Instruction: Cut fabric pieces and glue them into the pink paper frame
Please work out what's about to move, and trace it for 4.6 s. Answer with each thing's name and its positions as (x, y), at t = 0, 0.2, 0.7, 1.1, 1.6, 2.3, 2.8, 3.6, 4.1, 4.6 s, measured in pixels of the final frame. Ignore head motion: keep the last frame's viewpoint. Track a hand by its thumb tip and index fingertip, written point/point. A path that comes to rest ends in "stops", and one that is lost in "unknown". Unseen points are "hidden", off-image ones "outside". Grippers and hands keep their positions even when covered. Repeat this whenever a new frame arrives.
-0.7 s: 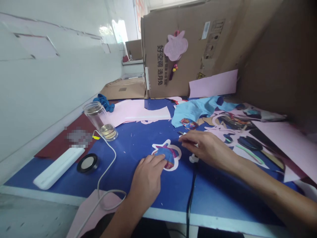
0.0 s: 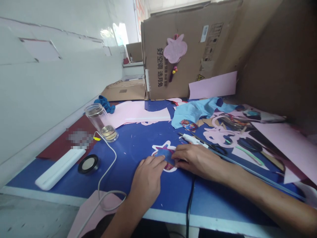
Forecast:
white hot glue gun: (195, 141) (195, 141) (195, 141) (195, 141) (195, 141) (195, 141) (195, 141) (195, 141) (208, 148) (209, 147)
left hand: (156, 171)/(168, 164) (156, 170)/(168, 164) (155, 172)/(168, 165) (165, 169)/(168, 164) (163, 164)/(169, 164) (161, 164)/(169, 163) (161, 164)/(167, 163) (162, 161)/(165, 163) stops
right hand: (176, 163)/(173, 163) (175, 163)/(172, 164) (171, 161)/(175, 165) (172, 157)/(172, 161) (182, 151)/(177, 152) (197, 153)/(194, 155) (176, 162)/(168, 158) (181, 154)/(174, 152) (199, 152)/(198, 154) (205, 153)/(206, 150)

